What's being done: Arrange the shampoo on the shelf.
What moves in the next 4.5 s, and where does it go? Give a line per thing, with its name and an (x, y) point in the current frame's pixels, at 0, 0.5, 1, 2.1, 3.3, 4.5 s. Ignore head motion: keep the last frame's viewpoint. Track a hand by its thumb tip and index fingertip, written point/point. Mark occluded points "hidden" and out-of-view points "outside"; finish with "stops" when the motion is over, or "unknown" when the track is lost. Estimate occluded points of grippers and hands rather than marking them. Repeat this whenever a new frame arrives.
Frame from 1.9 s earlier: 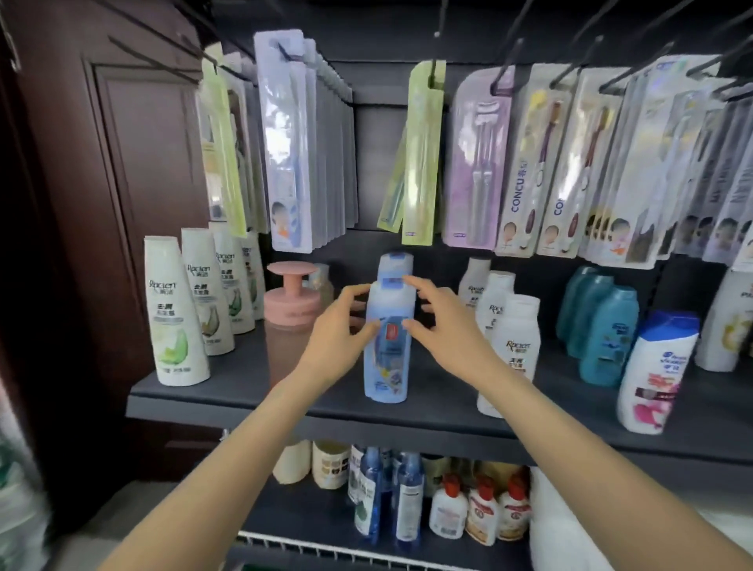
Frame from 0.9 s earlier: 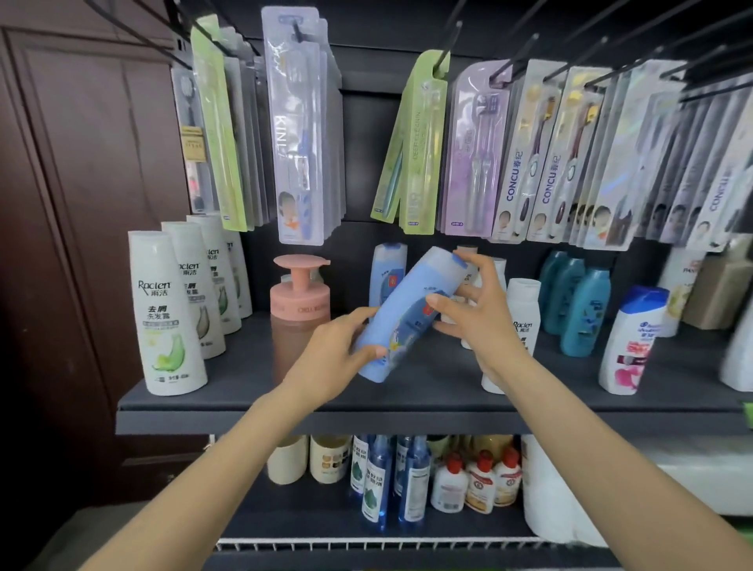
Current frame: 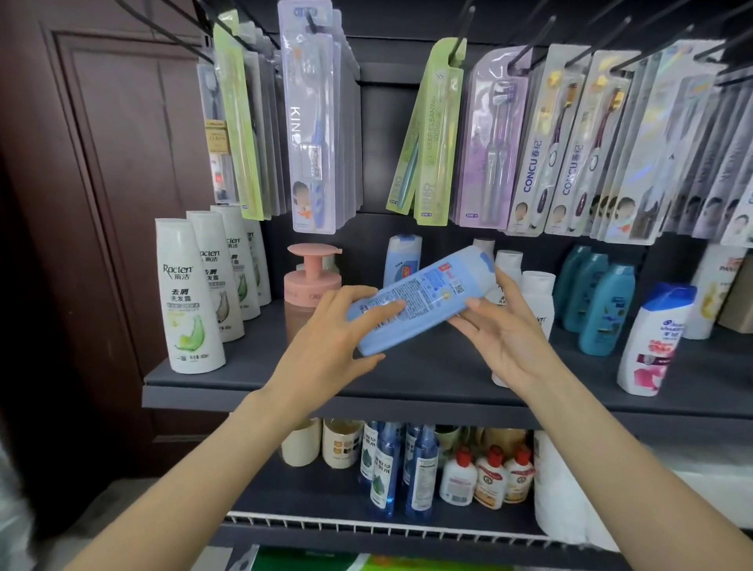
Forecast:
light blue shampoo bottle: (421, 301) (417, 305) (421, 315) (411, 321) (415, 302) (422, 333)
light blue shampoo bottle: (402, 263) (402, 263) (402, 263) (402, 263) (404, 254) (453, 320)
left hand: (378, 358)/(398, 299) (378, 355)/(391, 300) (383, 345)/(392, 320) (410, 315)/(393, 264) (410, 305)/(409, 261) (407, 278)/(407, 236)
right hand: (463, 301)/(471, 262) (467, 291)/(469, 263) (451, 274)/(461, 247) (418, 295)/(414, 259) (404, 256)/(404, 239) (477, 253)/(473, 243)

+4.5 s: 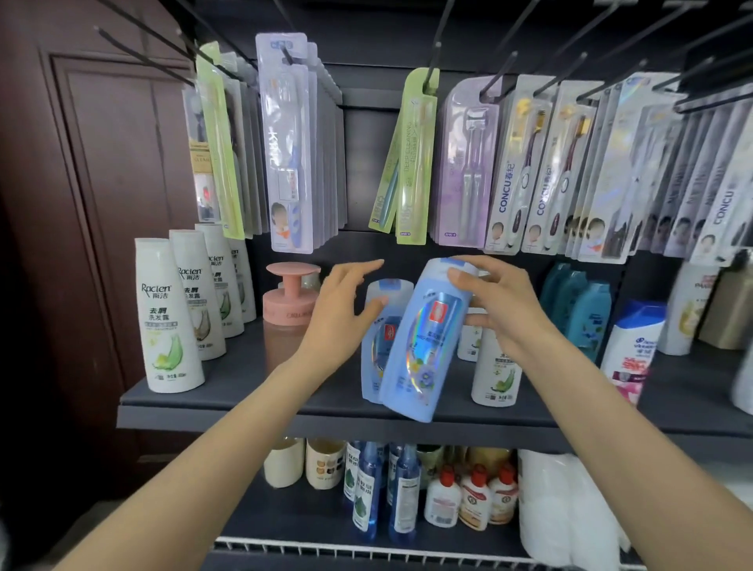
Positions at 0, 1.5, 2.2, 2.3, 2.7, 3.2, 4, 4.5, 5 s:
light blue shampoo bottle: (427, 339) (381, 314) (409, 318) (415, 319) (427, 321) (449, 329) (419, 315) (396, 273) (387, 269)
left hand: (382, 297)/(381, 256) (338, 361)/(357, 297) (382, 365)/(385, 308) (387, 366)/(394, 313) (418, 338)/(424, 284) (407, 312)/(413, 275) (386, 308)/(397, 278) stops
right hand: (448, 273)/(445, 263) (445, 308)/(450, 269) (465, 290)/(462, 251) (467, 286)/(463, 250) (456, 278)/(463, 246) (468, 279)/(477, 247) (418, 288)/(416, 268) (400, 280)/(395, 260) (393, 277)/(388, 257)

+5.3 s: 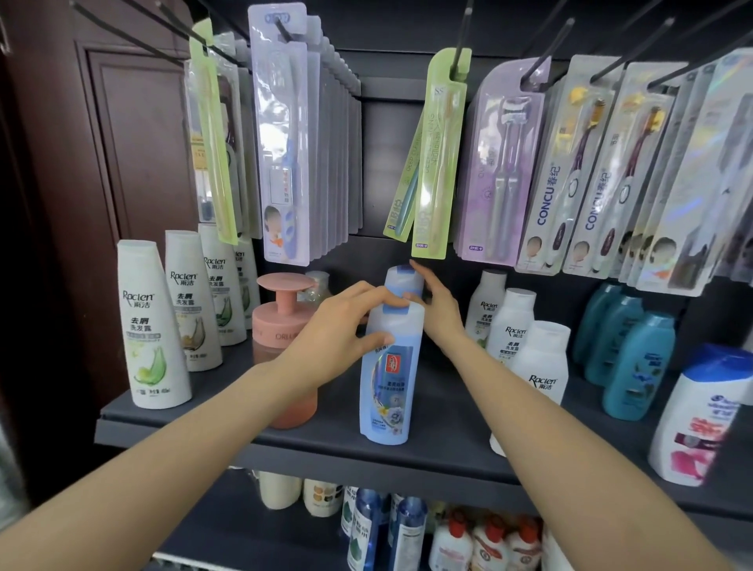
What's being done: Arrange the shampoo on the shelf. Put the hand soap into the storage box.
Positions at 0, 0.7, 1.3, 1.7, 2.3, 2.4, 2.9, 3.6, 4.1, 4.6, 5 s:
light blue shampoo bottle: (404, 284) (399, 307) (399, 307) (399, 307) (399, 307) (399, 307) (399, 307) (399, 307) (399, 307) hidden hidden
pink pump soap bottle: (282, 341) (282, 341) (282, 341) (277, 349) (266, 350) (263, 351) (245, 361) (419, 479) outside outside hidden
left hand: (392, 335)/(405, 300) (374, 332)/(382, 301) (257, 347)/(245, 309) (281, 333)/(272, 291) (266, 331)/(264, 293) (260, 332)/(259, 296) (239, 340)/(244, 311) (412, 460)/(403, 372) outside unknown
right hand: (406, 295)/(411, 261) (425, 281)/(408, 268) (271, 363)/(317, 317) (255, 373)/(300, 345) (247, 380)/(294, 343) (244, 382)/(290, 341) (227, 406)/(275, 352) (382, 525)/(458, 467) outside unknown

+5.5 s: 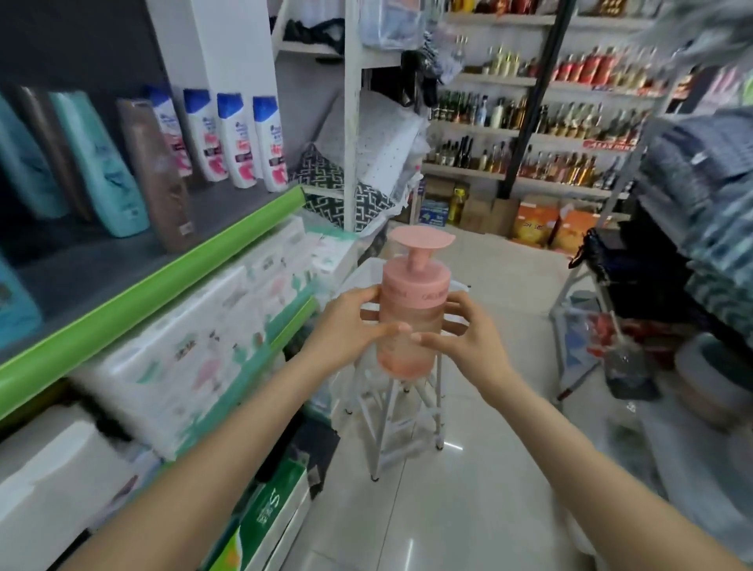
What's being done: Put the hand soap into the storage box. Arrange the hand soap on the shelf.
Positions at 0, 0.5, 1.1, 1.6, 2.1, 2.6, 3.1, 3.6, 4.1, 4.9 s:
pink pump soap bottle: (413, 306) (441, 263) (432, 286) (425, 298) (429, 298) (428, 306) (428, 306) (428, 306) hidden hidden
left hand: (412, 325)/(401, 288) (442, 266)/(435, 253) (436, 281)/(430, 278) (431, 278)/(420, 289) (427, 288)/(417, 295) (427, 308)/(419, 307) (402, 324)/(397, 326) (263, 537)/(245, 537) unknown
right hand: (409, 336)/(429, 299) (442, 271)/(444, 252) (440, 272)/(435, 278) (431, 284)/(427, 290) (442, 287)/(438, 283) (448, 306)/(439, 302) (428, 323)/(420, 324) (311, 474)/(300, 472) outside unknown

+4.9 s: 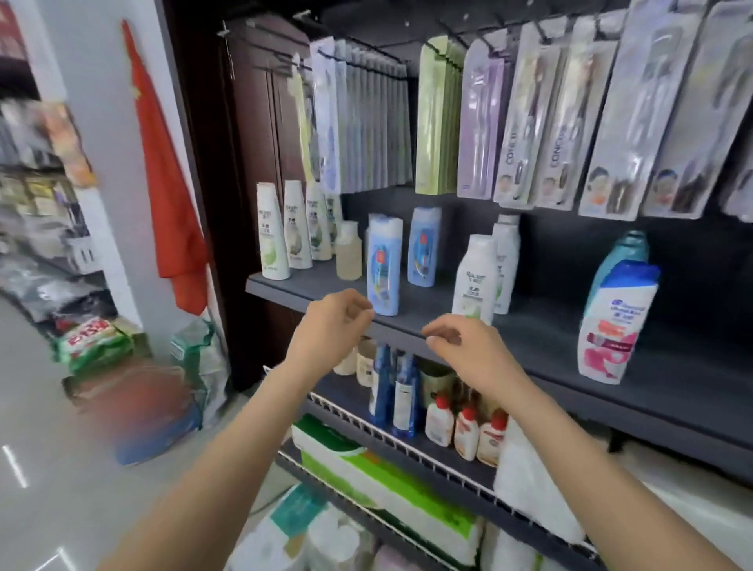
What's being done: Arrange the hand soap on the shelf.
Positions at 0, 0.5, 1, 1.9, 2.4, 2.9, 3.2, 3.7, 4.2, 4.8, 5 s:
small clear soap bottle: (348, 252) (348, 252) (348, 252) (335, 250) (319, 250) (312, 249) (317, 256) (316, 245) (320, 247) (327, 253) (329, 247)
left hand: (369, 306)/(372, 307) (297, 251)/(303, 250) (330, 246)/(333, 231) (317, 264)/(332, 231) (296, 264)/(306, 227) (290, 249)/(302, 233) (291, 242)/(308, 253) (296, 242)/(306, 236) (302, 251)/(313, 230) (319, 246)/(328, 228) (327, 245)/(324, 224)
right hand: (428, 335)/(417, 332) (320, 269)/(320, 259) (335, 241)/(356, 228) (337, 229)/(341, 230) (323, 239)/(327, 240) (325, 233)/(326, 232) (329, 233)/(333, 232) (327, 219)/(333, 221) (325, 222)/(330, 230) (326, 226)/(336, 214) (330, 225)/(342, 212)

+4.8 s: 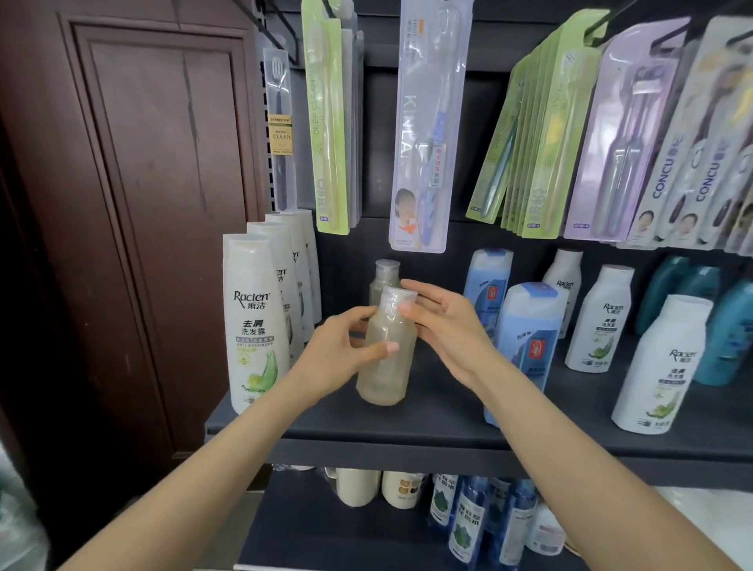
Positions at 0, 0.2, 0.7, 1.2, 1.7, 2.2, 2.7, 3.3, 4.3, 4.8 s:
small clear soap bottle: (388, 348) (377, 334) (381, 331) (383, 330) (382, 328) (373, 328) (373, 328) (379, 331) (374, 319) (374, 319)
small clear soap bottle: (385, 281) (385, 281) (385, 281) (385, 281) (385, 281) (383, 274) (406, 290) (418, 349) (385, 367) (388, 362)
left hand: (398, 345)/(390, 307) (397, 337)/(374, 300) (399, 336)/(373, 304) (381, 316)/(364, 283) (393, 287)/(391, 287) (387, 287)/(383, 289) (387, 288)/(383, 289) (387, 288)/(387, 281) (368, 401)/(368, 335) (364, 404)/(362, 339)
right hand: (399, 306)/(398, 281) (390, 301)/(394, 274) (384, 301)/(388, 276) (389, 295)/(392, 277) (400, 259)/(398, 256) (380, 269)/(386, 261) (410, 280)/(407, 265) (420, 310)/(415, 293) (421, 328)/(418, 327) (443, 332)/(432, 318)

